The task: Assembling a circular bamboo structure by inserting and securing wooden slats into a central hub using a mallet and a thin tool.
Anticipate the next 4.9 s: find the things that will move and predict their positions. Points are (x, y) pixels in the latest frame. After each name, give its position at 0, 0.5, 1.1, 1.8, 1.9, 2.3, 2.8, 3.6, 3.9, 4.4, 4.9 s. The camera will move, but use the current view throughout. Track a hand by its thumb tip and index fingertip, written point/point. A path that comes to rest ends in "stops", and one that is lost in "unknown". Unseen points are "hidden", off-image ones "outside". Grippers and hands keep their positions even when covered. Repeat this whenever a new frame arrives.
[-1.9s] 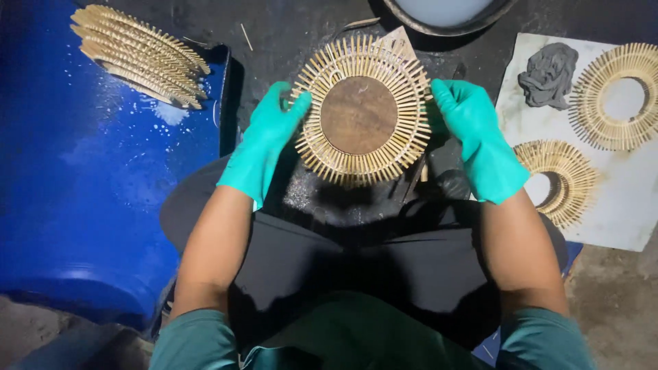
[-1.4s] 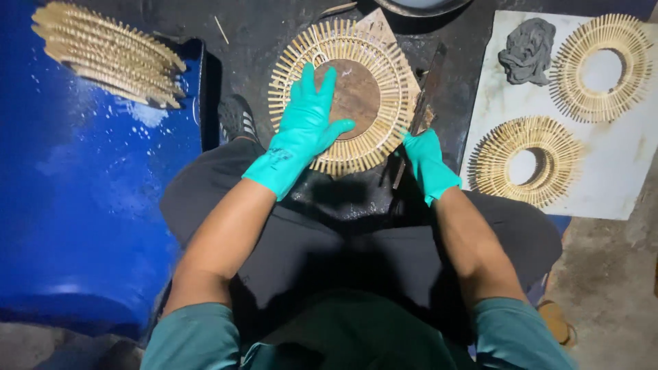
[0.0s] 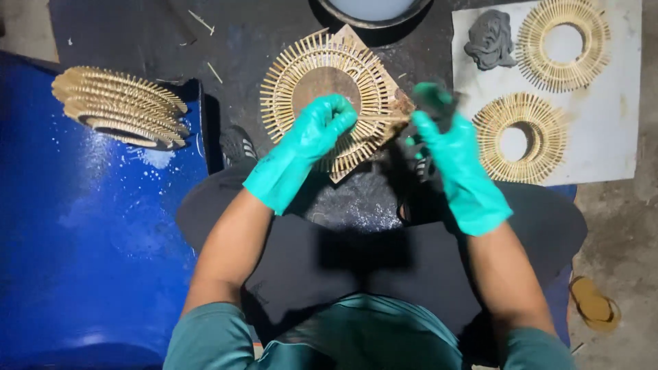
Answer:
long dark flat metal bar: (436, 118) (437, 103) (426, 105) (396, 200) (401, 205) (405, 201) (439, 106) (451, 95) (479, 140) (473, 151) (496, 125)
thin wooden stick tool: (385, 118) (400, 109) (392, 102) (374, 186) (381, 188) (386, 189) (399, 110) (417, 86) (385, 125) (377, 124) (395, 103)
left hand: (351, 116)/(347, 118) (345, 129)/(320, 78) (350, 124)/(312, 80) (352, 130)/(324, 76) (351, 130)/(324, 75) (345, 135)/(333, 78) (348, 132)/(332, 77) (338, 133)/(337, 83) (340, 133)/(336, 85) (335, 137)/(340, 93) (340, 135)/(338, 90)
right hand: (421, 112)/(434, 88) (422, 112)/(432, 116) (415, 105)/(419, 116) (400, 183)/(376, 193) (401, 183)/(381, 198) (405, 179)/(381, 197) (420, 118)/(438, 114) (431, 105)/(442, 105) (414, 134)/(417, 122) (409, 133)/(410, 123) (426, 115)/(430, 110)

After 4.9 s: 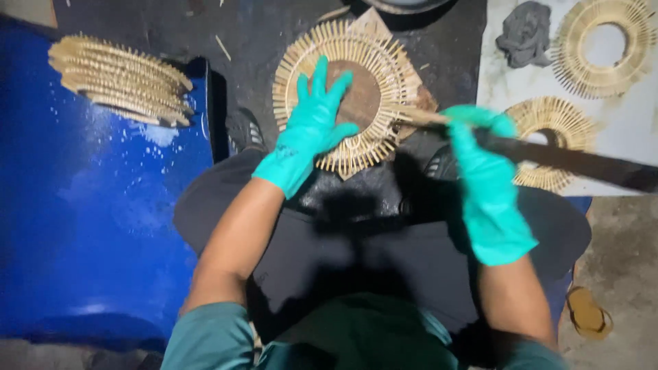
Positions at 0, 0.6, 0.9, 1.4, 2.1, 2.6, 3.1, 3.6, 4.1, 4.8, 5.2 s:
long dark flat metal bar: (540, 154) (464, 95) (477, 91) (466, 97) (428, 189) (420, 192) (421, 189) (418, 191) (411, 218) (474, 88) (481, 81)
thin wooden stick tool: (419, 114) (407, 101) (407, 105) (411, 97) (398, 175) (399, 175) (399, 172) (398, 171) (389, 193) (415, 101) (421, 91)
left hand: (351, 130)/(352, 79) (354, 131)/(352, 74) (345, 131)/(353, 81) (357, 135)/(352, 72) (357, 130)/(349, 70) (363, 128)/(347, 68) (358, 130)/(351, 72) (358, 133)/(350, 72) (366, 127)/(349, 66) (358, 135)/(348, 75) (357, 137)/(351, 75)
right hand: (451, 122)/(457, 116) (432, 108)/(443, 102) (436, 110)/(448, 107) (436, 108)/(457, 99) (421, 164)/(408, 152) (418, 171)/(406, 161) (418, 174)/(406, 161) (419, 167)/(402, 156) (411, 185)/(399, 174) (443, 101)/(455, 101) (453, 88)/(461, 89)

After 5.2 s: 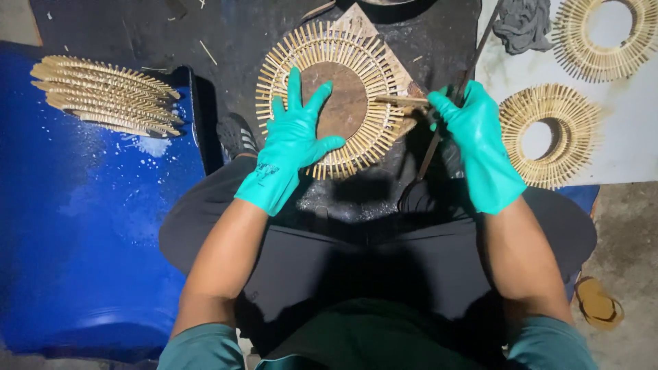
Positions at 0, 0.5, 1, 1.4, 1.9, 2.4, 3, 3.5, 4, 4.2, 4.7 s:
spoked bamboo ring with wooden hub: (331, 100) (324, 102) (327, 106) (331, 109) (329, 108) (314, 128) (316, 140) (323, 135) (334, 135) (327, 139) (331, 118)
long dark flat metal bar: (461, 90) (393, 207) (404, 216) (458, 107) (474, 70) (387, 127) (389, 116) stops
thin wooden stick tool: (402, 100) (376, 184) (384, 191) (407, 101) (425, 66) (393, 102) hidden hidden (399, 80) stops
left hand: (340, 149)/(330, 87) (344, 146)/(325, 88) (345, 148)/(327, 88) (343, 154)/(334, 93) (334, 145)/(319, 92) (329, 145)/(322, 88) (310, 124)/(300, 96) (298, 72)/(299, 68) (301, 81)/(289, 69) (320, 119)/(299, 68) (325, 122)/(300, 66)
right hand: (434, 96)/(443, 96) (398, 179)/(378, 176) (403, 179)/(385, 177) (434, 103)/(451, 103) (443, 79)/(458, 82) (396, 123)/(399, 130) (350, 85)/(367, 84) (312, 79)/(327, 70) (354, 46)/(372, 52) (360, 75)/(385, 81) (356, 54)/(383, 51)

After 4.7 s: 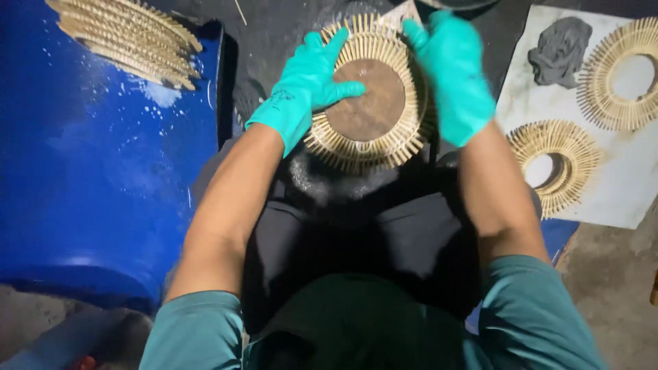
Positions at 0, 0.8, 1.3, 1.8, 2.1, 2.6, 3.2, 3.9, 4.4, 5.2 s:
spoked bamboo ring with wooden hub: (364, 96) (361, 93) (362, 83) (368, 84) (361, 92) (368, 90) (370, 85) (380, 89) (501, 111) (372, 85)
left hand: (358, 98)/(344, 33) (353, 101)/(328, 34) (353, 90)/(320, 29) (354, 101)/(308, 48) (356, 106)/(319, 37) (355, 106)/(317, 41) (346, 92)/(304, 31) (315, 65)/(331, 79) (494, 133)/(495, 104) (386, 119)/(386, 52)
right hand: (404, 34)/(431, 37) (427, 61)/(444, 73) (423, 65)/(445, 85) (416, 85)/(447, 83) (399, 55)/(428, 57) (419, 79)/(436, 96) (422, 91)/(443, 105) (425, 61)/(430, 78) (483, 72)/(475, 85) (430, 93)/(448, 89)

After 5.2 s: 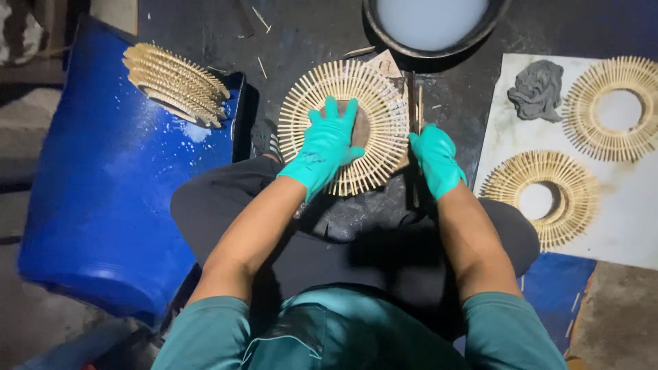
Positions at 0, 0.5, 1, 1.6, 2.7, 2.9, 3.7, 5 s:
spoked bamboo ring with wooden hub: (343, 127) (336, 124) (336, 127) (333, 126) (333, 129) (333, 130) (331, 114) (342, 105)
long dark flat metal bar: (412, 140) (412, 140) (420, 139) (393, 145) (404, 148) (404, 148) (454, 171) (406, 201)
thin wooden stick tool: (421, 111) (421, 111) (417, 127) (431, 117) (419, 126) stops
left hand: (357, 156)/(353, 101) (352, 159)/(361, 107) (351, 159)/(355, 105) (347, 162)/(351, 102) (336, 167)/(358, 112) (336, 167)/(358, 112) (350, 141)/(347, 89) (357, 138)/(348, 78)
right hand: (409, 135)/(427, 133) (421, 131)/(433, 131) (410, 136)/(427, 135) (397, 138)/(406, 140) (413, 136)/(426, 136) (397, 141)/(422, 137) (453, 164)/(449, 143) (410, 182)/(411, 167)

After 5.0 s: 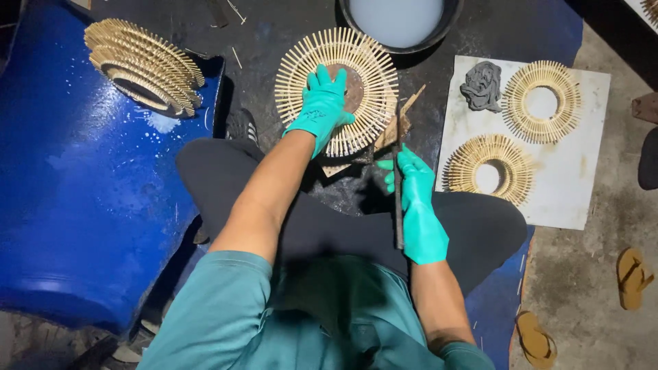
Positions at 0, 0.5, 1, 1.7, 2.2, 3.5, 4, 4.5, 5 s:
left hand: (350, 122)/(342, 68) (356, 118)/(345, 71) (352, 121)/(349, 74) (357, 115)/(328, 75) (354, 119)/(330, 75) (359, 117)/(330, 75) (355, 119)/(334, 75) stops

